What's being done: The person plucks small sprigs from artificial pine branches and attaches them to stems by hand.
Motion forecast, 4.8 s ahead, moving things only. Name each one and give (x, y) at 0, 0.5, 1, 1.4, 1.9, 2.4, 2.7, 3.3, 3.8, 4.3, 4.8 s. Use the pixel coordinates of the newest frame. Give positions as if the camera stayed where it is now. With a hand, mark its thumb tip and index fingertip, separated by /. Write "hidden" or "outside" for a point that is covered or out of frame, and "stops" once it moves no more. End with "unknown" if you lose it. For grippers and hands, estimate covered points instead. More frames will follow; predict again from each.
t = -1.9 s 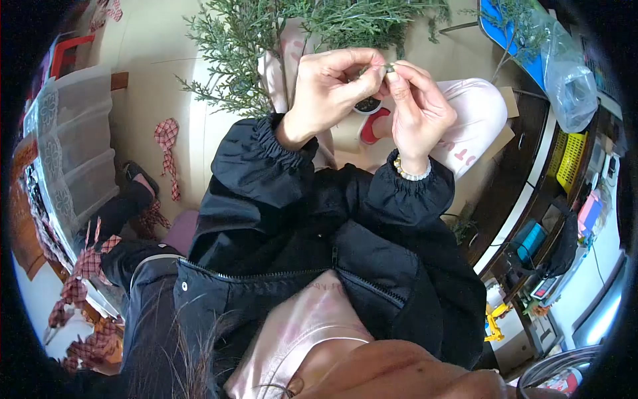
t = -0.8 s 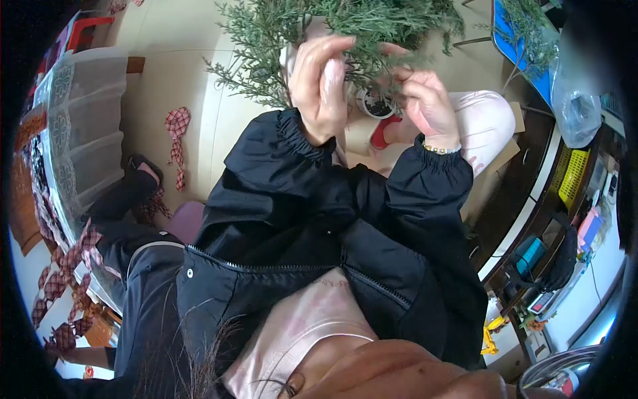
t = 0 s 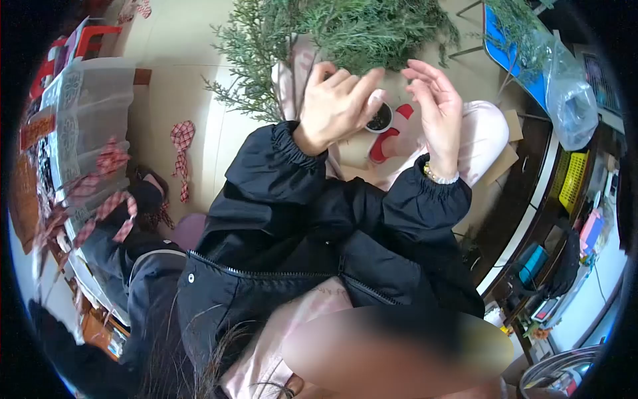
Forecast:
artificial pine branch: (349, 48) (354, 42) (375, 63) (374, 65) (370, 66) (365, 66) (365, 68) (348, 72) (330, 67) stops
left hand: (381, 91)/(378, 73) (366, 112)/(361, 84) (390, 68)/(396, 33) (394, 79)/(388, 42) (384, 74)/(380, 56) (383, 73)/(380, 57) (397, 90)/(395, 67) (375, 66)/(373, 59) (396, 94)/(392, 88) (393, 90)/(390, 82) (384, 83)/(380, 76)
right hand: (411, 83)/(416, 59) (381, 45)/(384, 24) (374, 59)/(385, 35) (375, 67)/(384, 40) (384, 67)/(385, 42) (400, 71)/(396, 54) (407, 77)/(404, 61) (418, 69)/(409, 65) (319, 101)/(326, 96) (315, 100)/(319, 95) (341, 109)/(343, 105)

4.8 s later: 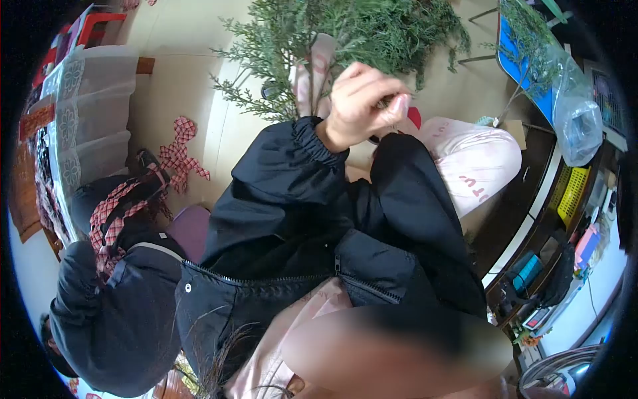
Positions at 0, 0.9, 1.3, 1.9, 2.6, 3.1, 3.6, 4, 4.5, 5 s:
artificial pine branch: (351, 72) (373, 91) (378, 93) (378, 95) (381, 98) (381, 95) (379, 93) (378, 92) (376, 89) (358, 76)
small green plastic cap: hidden (420, 98) (419, 96) (419, 100) (423, 103) (424, 96) (420, 95) (418, 91) (418, 89) (413, 128)
left hand: (404, 97)/(402, 89) (402, 91)/(400, 81) (404, 93)/(401, 83) (406, 99)/(404, 91) (413, 103)/(411, 97) (414, 94)/(413, 88) (410, 92)/(409, 88) (410, 92)/(409, 83) (408, 90)/(408, 83) (403, 126)/(403, 118)
right hand: (348, 109)/(351, 105) (423, 101)/(423, 88) (422, 101)/(427, 90) (424, 107)/(428, 99) (431, 104)/(426, 97) (427, 94)/(428, 87) (426, 96)/(427, 85) (420, 93)/(424, 84) (425, 92)/(426, 81) (410, 58)/(405, 45)

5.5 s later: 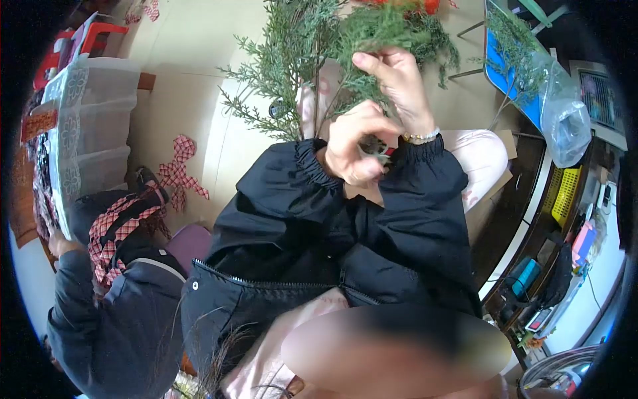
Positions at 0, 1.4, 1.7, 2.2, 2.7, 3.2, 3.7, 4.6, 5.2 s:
artificial pine branch: (359, 70) (365, 78) (367, 81) (368, 78) (371, 72) (368, 67) (370, 70) (371, 77) (369, 79)
small green plastic cap: hidden hidden hidden hidden hidden hidden hidden (407, 90) (401, 77)
left hand: (383, 169)/(394, 132) (380, 70)/(378, 45) (365, 62)/(375, 47) (371, 70)/(376, 67) (364, 55)/(373, 51) (361, 55)/(367, 48) (364, 61)/(369, 52) (376, 72)/(378, 63) (373, 71)/(376, 61)
right hand: (359, 58)/(354, 50) (400, 54)/(388, 43) (399, 59)/(388, 49) (425, 56)/(420, 40) (366, 140)/(370, 141) (367, 144)/(373, 143) (434, 120)/(433, 112) (402, 97)/(415, 87) (408, 80)/(403, 70)

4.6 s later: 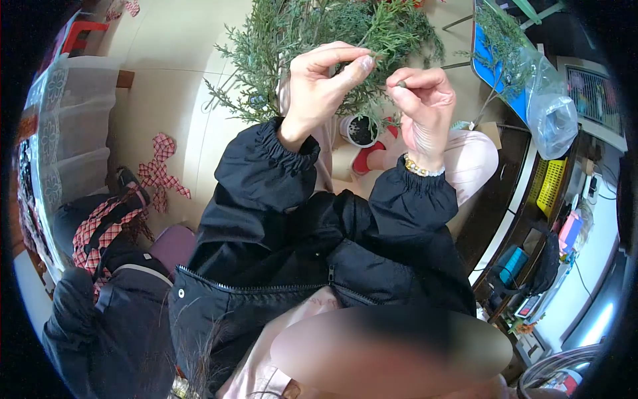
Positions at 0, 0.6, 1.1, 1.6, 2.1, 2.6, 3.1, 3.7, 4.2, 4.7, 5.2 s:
small green plastic cap: (402, 84) (396, 70) (386, 65) (381, 63) (377, 62) (379, 66) (382, 69) (381, 72) stops
right hand: (396, 91)/(411, 81) (403, 74)/(397, 63) (391, 72)/(387, 59) (386, 71)/(385, 59) (384, 70)/(384, 59) (389, 73)/(388, 61) (391, 76)/(390, 64) (390, 78)/(387, 67) stops

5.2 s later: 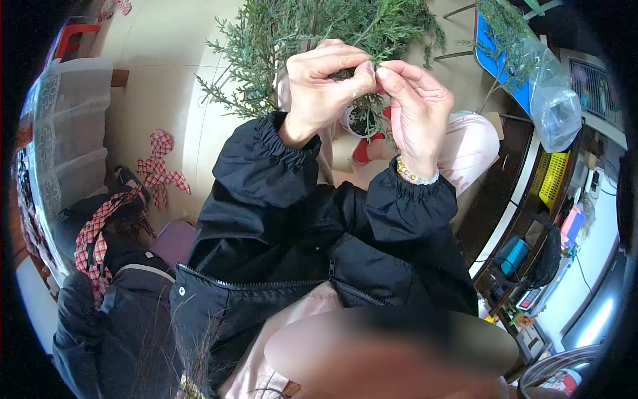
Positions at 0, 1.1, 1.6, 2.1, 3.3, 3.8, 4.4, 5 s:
artificial pine branch: (364, 74) (368, 76) (366, 74) (365, 65) (340, 73) (357, 70) stops
left hand: (369, 66)/(369, 60) (377, 71)/(376, 62) (373, 69)/(373, 61) (352, 53)/(367, 48) (341, 81)/(347, 52) (380, 49)/(398, 28) (376, 69)/(379, 24) (383, 60)/(384, 37)
right hand: (388, 73)/(386, 61) (396, 72)/(391, 64) (391, 72)/(387, 65) (461, 68)/(453, 55) (362, 54)/(364, 36) (361, 43)/(363, 32) (382, 43)/(372, 36) (392, 51)/(376, 46)

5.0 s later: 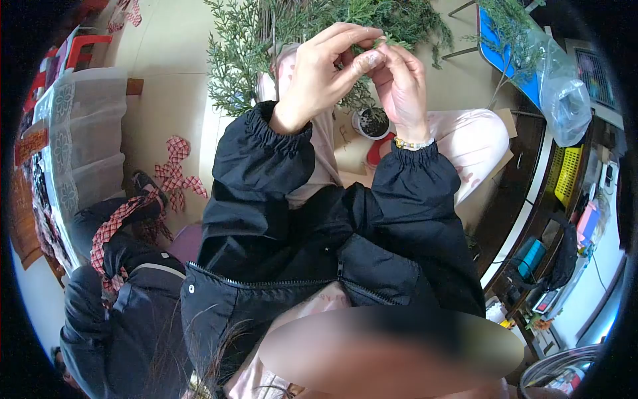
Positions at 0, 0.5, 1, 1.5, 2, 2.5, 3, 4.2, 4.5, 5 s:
artificial pine branch: (357, 65) (349, 58) (345, 56) (350, 60) (355, 59) (362, 69) stops
small green plastic cap: hidden hidden hidden hidden hidden (397, 55) (391, 53) (384, 56) stops
left hand: (378, 56)/(377, 34) (367, 55)/(362, 31) (349, 31)/(355, 26) (353, 31)/(360, 31) (358, 31)/(364, 32) (376, 53)/(380, 50) (376, 55)/(378, 51) (372, 55)/(371, 50) (376, 62)/(375, 52) (373, 57)/(377, 50)
right hand: (388, 47)/(371, 44) (367, 46)/(373, 38) (415, 59)/(411, 57) (366, 123)/(368, 124) (375, 113)/(376, 112) (404, 60)/(395, 47) (397, 60)/(394, 47) (387, 62)/(384, 52) (385, 66)/(382, 57) (389, 60)/(385, 49)

